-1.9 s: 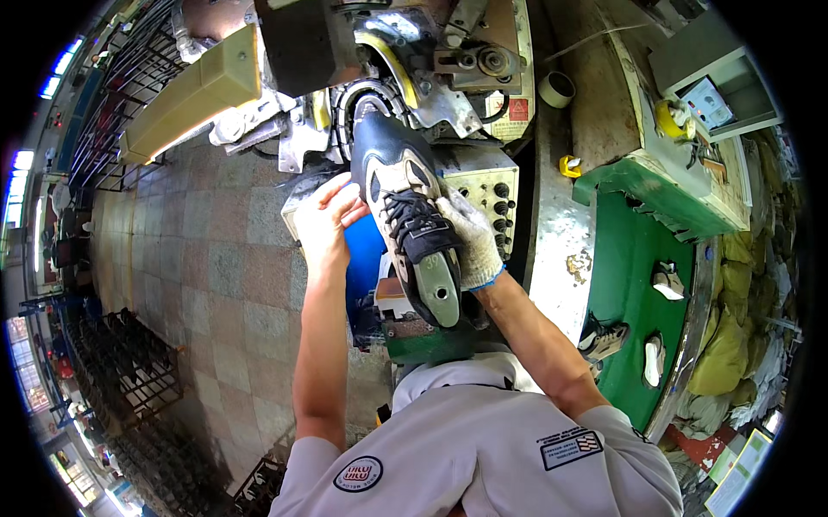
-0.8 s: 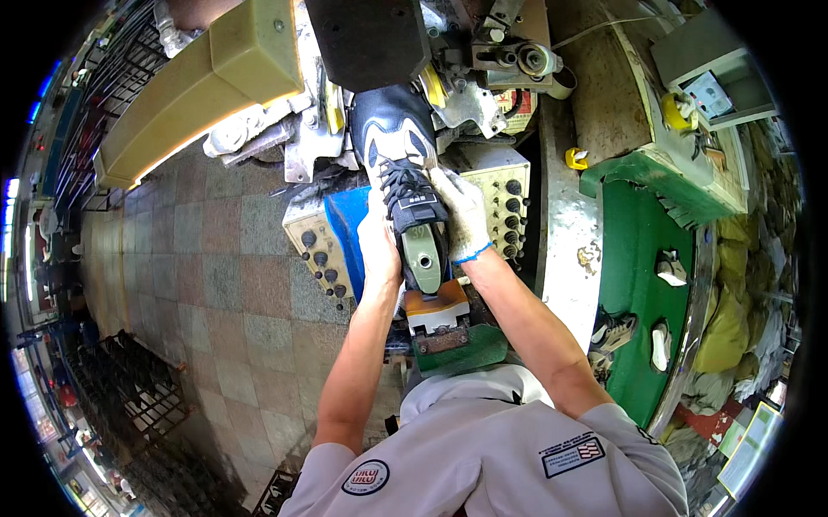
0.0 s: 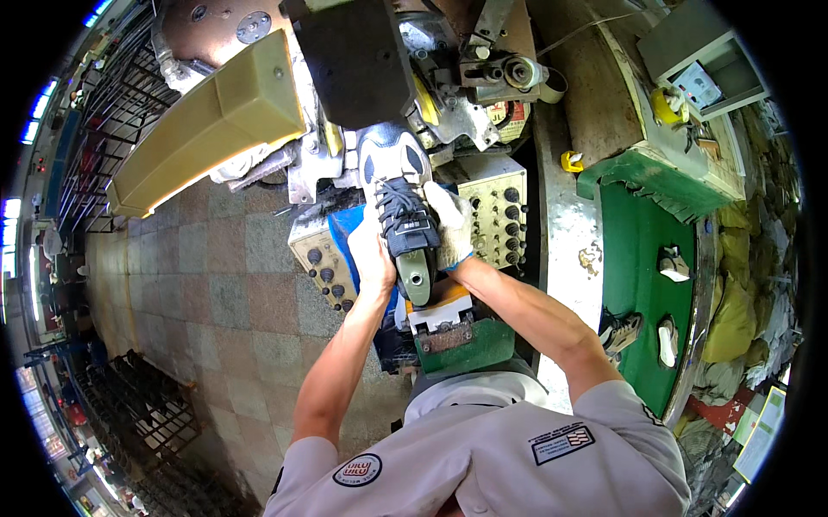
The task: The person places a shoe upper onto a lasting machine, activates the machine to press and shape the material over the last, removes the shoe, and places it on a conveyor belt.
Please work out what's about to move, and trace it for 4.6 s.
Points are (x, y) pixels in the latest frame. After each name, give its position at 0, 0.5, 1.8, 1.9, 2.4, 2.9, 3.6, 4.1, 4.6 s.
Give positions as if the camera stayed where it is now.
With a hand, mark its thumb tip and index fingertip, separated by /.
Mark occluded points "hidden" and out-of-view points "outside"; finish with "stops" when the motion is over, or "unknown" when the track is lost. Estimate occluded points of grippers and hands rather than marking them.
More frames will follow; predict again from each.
tan and black shoe on a last: (401, 209) (399, 239) (399, 239) (399, 239) hidden hidden hidden hidden hidden
tan and black shoe on a last: hidden hidden (553, 322) (576, 323) (634, 339) (621, 346) stops
tan and black shoe on a last: (668, 341) (668, 341) (668, 341) (668, 341) (668, 341) (668, 341) (671, 336) (633, 265) (473, 243)
left hand: (380, 215)/(389, 204) (401, 285)/(376, 270) (530, 311)/(518, 270) (565, 284)/(557, 274) (659, 307)/(649, 306) (590, 317)/(582, 307) (579, 307)/(572, 301) (613, 219)/(604, 215) (409, 232)/(394, 218)
right hand: (429, 185)/(412, 191) (512, 211)/(494, 203) (600, 292)/(569, 256) (620, 291)/(591, 263) (660, 323)/(655, 299) (641, 343)/(635, 354) (667, 343)/(662, 333) (627, 270)/(608, 253) (500, 226)/(474, 211)

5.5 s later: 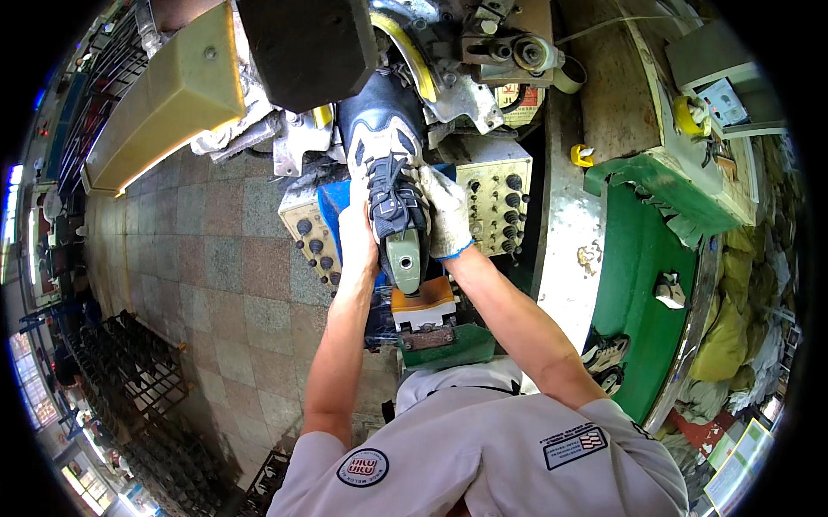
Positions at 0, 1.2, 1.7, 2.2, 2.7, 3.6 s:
tan and black shoe on a last: hidden hidden (408, 255) (366, 310) (470, 292) (614, 320)
tan and black shoe on a last: (391, 184) (392, 196) (392, 212) (392, 212) (392, 212) hidden
left hand: (358, 190)/(384, 193) (364, 187)/(390, 187) (411, 275)/(389, 254) (352, 327)/(340, 305) (442, 268)/(474, 295) (345, 228)/(334, 223)
right hand: (423, 172)/(407, 161) (431, 162)/(417, 175) (544, 247)/(531, 241) (532, 257)/(518, 237) (531, 288)/(510, 226) (648, 295)/(646, 312)

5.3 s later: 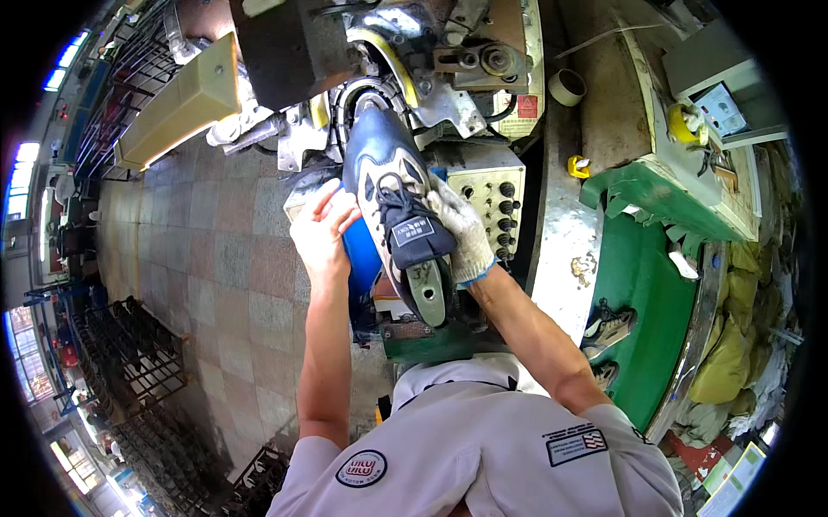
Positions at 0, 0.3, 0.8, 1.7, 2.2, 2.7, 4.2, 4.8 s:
tan and black shoe on a last: hidden hidden hidden hidden hidden (385, 289) (596, 365) (604, 347)
tan and black shoe on a last: (399, 211) (381, 178) (377, 177) (388, 190) (389, 198) stops
left hand: (347, 199)/(337, 184) (347, 180)/(353, 169) (352, 181)/(377, 186) (372, 189)/(389, 191) (403, 294)/(378, 271) (381, 303)/(376, 284) (642, 352)/(633, 345) (544, 316)/(536, 308)
right hand: (430, 193)/(419, 174) (410, 162)/(402, 152) (406, 170)/(399, 156) (418, 162)/(405, 171) (528, 242)/(517, 233) (512, 238)/(497, 226) (629, 381)/(644, 330) (645, 316)/(644, 327)

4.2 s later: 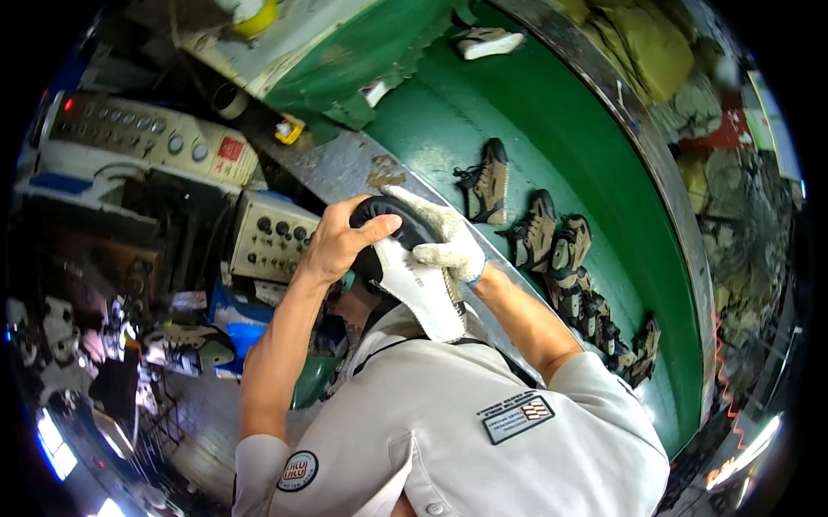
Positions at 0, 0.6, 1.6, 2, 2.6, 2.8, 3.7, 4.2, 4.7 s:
tan and black shoe on a last: (410, 265) (491, 188) (491, 188) (491, 188) (491, 188) (491, 188) hidden hidden hidden
tan and black shoe on a last: (488, 43) (488, 43) (447, 81) (277, 250) (218, 342) (213, 345) (233, 395) (287, 410) (289, 423)
left hand: (394, 221)/(397, 218) (368, 263)/(366, 260) (335, 272)/(336, 268) (223, 261)/(235, 250) (202, 359)/(197, 352) (196, 365)/(190, 358) (197, 413)/(200, 401) (273, 432)/(272, 418) (279, 434)/(281, 420)
right hand: (416, 261)/(389, 192) (491, 120)/(511, 124) (465, 114)/(445, 99) (295, 223)/(276, 224) (210, 320)/(208, 313) (204, 324)/(204, 314) (220, 372)/(216, 363) (267, 403)/(264, 396) (272, 408)/(269, 422)

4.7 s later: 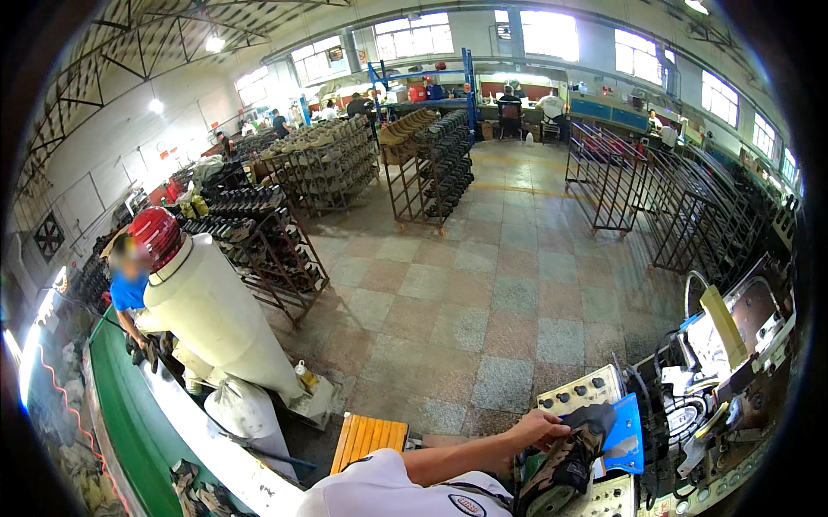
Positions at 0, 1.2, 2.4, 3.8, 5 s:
tan and black shoe on a last: (567, 459) (564, 456) (563, 446) (566, 427) (561, 429)
left hand: (567, 425)/(567, 432) (573, 417)/(564, 422) (579, 409)/(574, 411) (574, 386)/(568, 397) (571, 368)/(563, 393)
right hand: (587, 470)/(587, 456) (596, 383)/(587, 369) (594, 390)/(581, 377) (579, 426)/(560, 415) (580, 436)/(559, 424)

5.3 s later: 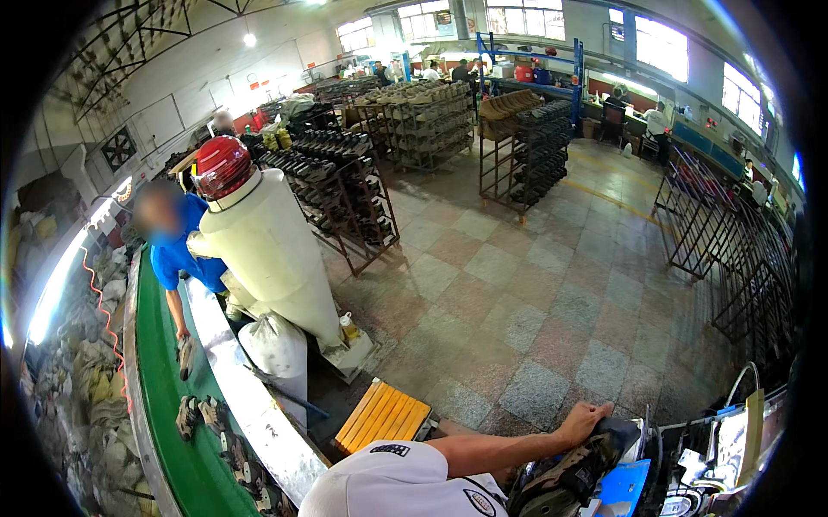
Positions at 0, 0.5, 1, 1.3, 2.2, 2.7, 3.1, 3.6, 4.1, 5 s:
tan and black shoe on a last: (576, 467) (574, 454) (593, 448) (638, 417) (662, 386) (659, 396) (642, 421) (617, 474) outside outside
left hand: (609, 403)/(594, 428) (597, 395)/(591, 417) (552, 416)/(544, 433) (548, 429)/(538, 444) (556, 436)/(544, 450) (559, 440)/(547, 453) (560, 443)/(550, 456) (571, 464)/(561, 468) (597, 496)/(608, 491) (588, 508)/(592, 500)
right hand: (587, 485)/(573, 463) (577, 480)/(564, 461) (587, 466)/(580, 450) (629, 434)/(647, 419) (635, 406)/(669, 401) (634, 415)/(662, 408) (622, 435)/(646, 429) (604, 472)/(627, 464) outside outside

